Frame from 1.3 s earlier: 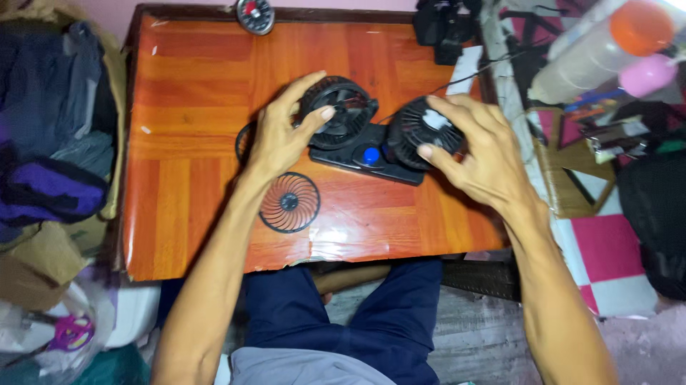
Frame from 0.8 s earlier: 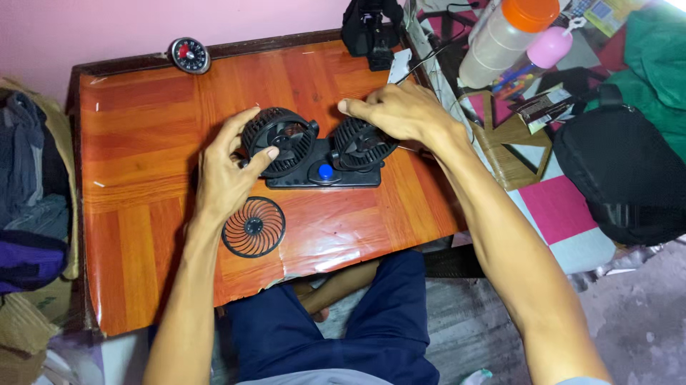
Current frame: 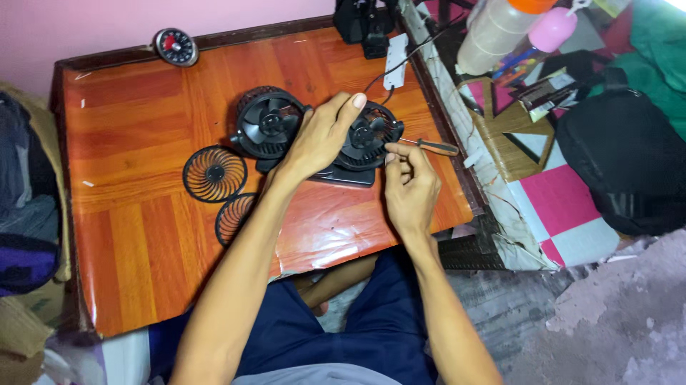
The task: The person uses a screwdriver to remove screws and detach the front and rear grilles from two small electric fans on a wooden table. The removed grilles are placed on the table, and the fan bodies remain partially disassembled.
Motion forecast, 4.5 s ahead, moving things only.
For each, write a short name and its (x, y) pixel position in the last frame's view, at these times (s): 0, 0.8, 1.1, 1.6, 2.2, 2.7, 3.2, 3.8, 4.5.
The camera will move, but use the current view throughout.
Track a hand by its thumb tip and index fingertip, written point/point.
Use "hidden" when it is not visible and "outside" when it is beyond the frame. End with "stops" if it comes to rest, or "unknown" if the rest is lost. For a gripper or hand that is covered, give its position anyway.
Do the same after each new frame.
left hand: (357, 98)/(355, 106) (338, 104)/(349, 94) (346, 143)/(361, 117) (346, 144)/(350, 115) (350, 157)/(351, 116) (347, 154)/(343, 126) (347, 152)/(353, 124) (353, 155)/(350, 132) (346, 151)/(349, 127)
right hand: (393, 155)/(390, 148) (377, 148)/(379, 136) (379, 144)/(380, 130) (383, 141)/(385, 127) (380, 146)/(384, 132) (375, 150)/(379, 139) (377, 152)/(376, 141) (377, 156)/(377, 147) (367, 155)/(376, 155)

